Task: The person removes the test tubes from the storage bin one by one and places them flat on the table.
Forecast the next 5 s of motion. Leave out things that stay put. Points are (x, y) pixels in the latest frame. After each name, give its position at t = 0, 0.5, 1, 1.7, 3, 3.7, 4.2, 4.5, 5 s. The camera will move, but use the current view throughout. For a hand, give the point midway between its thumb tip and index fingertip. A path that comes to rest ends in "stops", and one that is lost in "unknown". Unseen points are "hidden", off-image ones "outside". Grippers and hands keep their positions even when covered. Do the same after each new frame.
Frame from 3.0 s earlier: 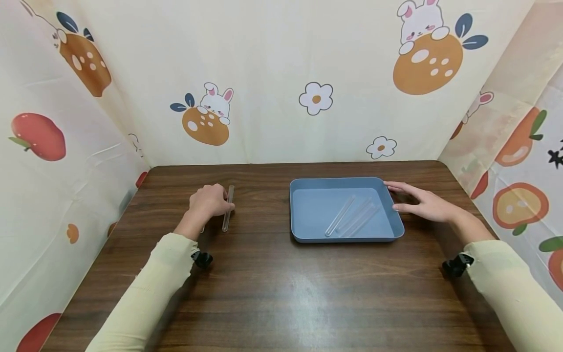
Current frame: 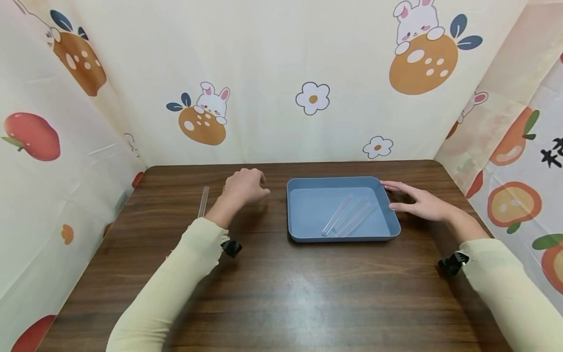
left hand: (266, 186) (283, 185) (300, 187) (327, 186) (345, 203) (342, 211) stops

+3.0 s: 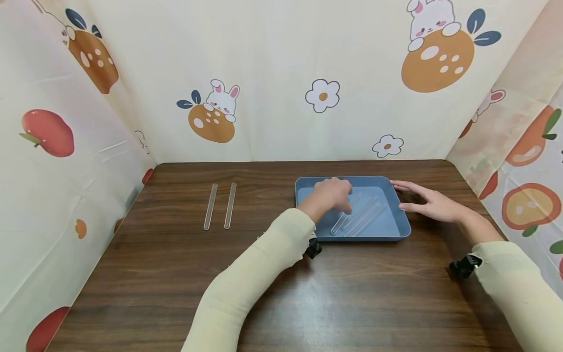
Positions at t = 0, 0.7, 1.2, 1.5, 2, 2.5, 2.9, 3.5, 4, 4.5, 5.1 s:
clear glass test tube: (346, 214) (345, 214) (345, 213) (345, 213) (345, 212) (342, 206) (336, 202) (323, 199) (311, 195) (300, 193) (285, 190)
left hand: (353, 202) (350, 210) (349, 213) (348, 213) (348, 211) (348, 200) (340, 197) (326, 192) (314, 189) (303, 186) (286, 184)

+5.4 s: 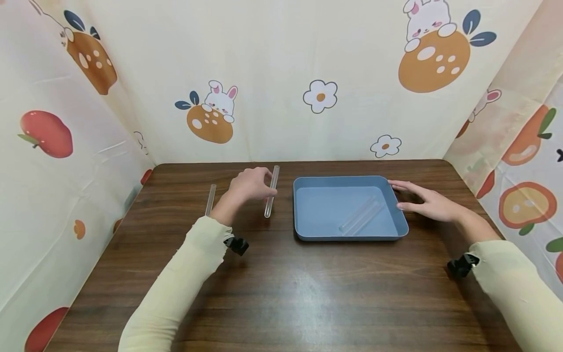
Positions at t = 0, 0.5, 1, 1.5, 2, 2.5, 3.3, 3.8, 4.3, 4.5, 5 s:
clear glass test tube: (272, 192) (257, 192) (251, 198) (251, 202) (250, 203) (249, 203) (246, 205) stops
left hand: (273, 186) (257, 187) (250, 191) (249, 196) (248, 197) (246, 198) (245, 199) (244, 200) (243, 195) (244, 192) (256, 188)

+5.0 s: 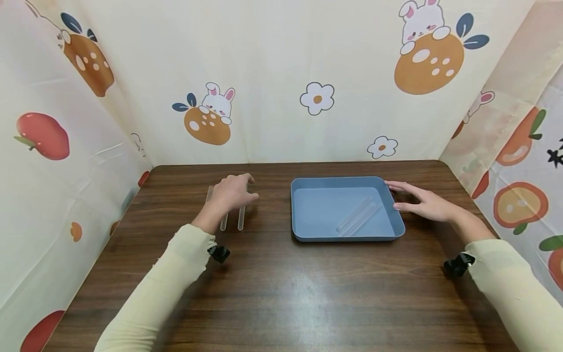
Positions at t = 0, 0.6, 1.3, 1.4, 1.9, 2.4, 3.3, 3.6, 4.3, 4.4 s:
left hand: (254, 189) (270, 188) (290, 187) (293, 187) (306, 185) (318, 185) (339, 187) (345, 189) (359, 199) (360, 201)

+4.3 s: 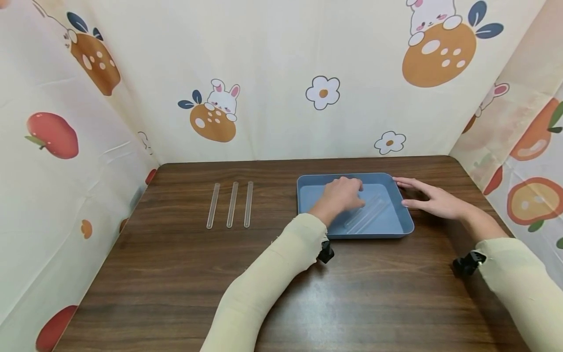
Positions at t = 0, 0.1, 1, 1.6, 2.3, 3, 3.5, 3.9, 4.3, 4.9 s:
clear glass test tube: (362, 211) (362, 211) (362, 211) (361, 210) (361, 210) (357, 207) (353, 201) (348, 201) (344, 203) (334, 200)
left hand: (366, 195) (367, 197) (365, 207) (362, 208) (364, 209) (363, 204) (360, 198) (353, 197) (349, 199) (338, 194)

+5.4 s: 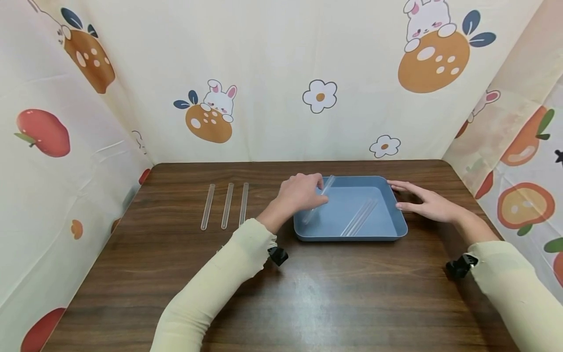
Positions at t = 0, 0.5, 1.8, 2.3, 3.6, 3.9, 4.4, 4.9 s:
clear glass test tube: (319, 199) (309, 195) (266, 191) (263, 191) (265, 201) (264, 203) stops
left hand: (323, 194) (312, 190) (269, 185) (263, 184) (265, 194) (264, 200) stops

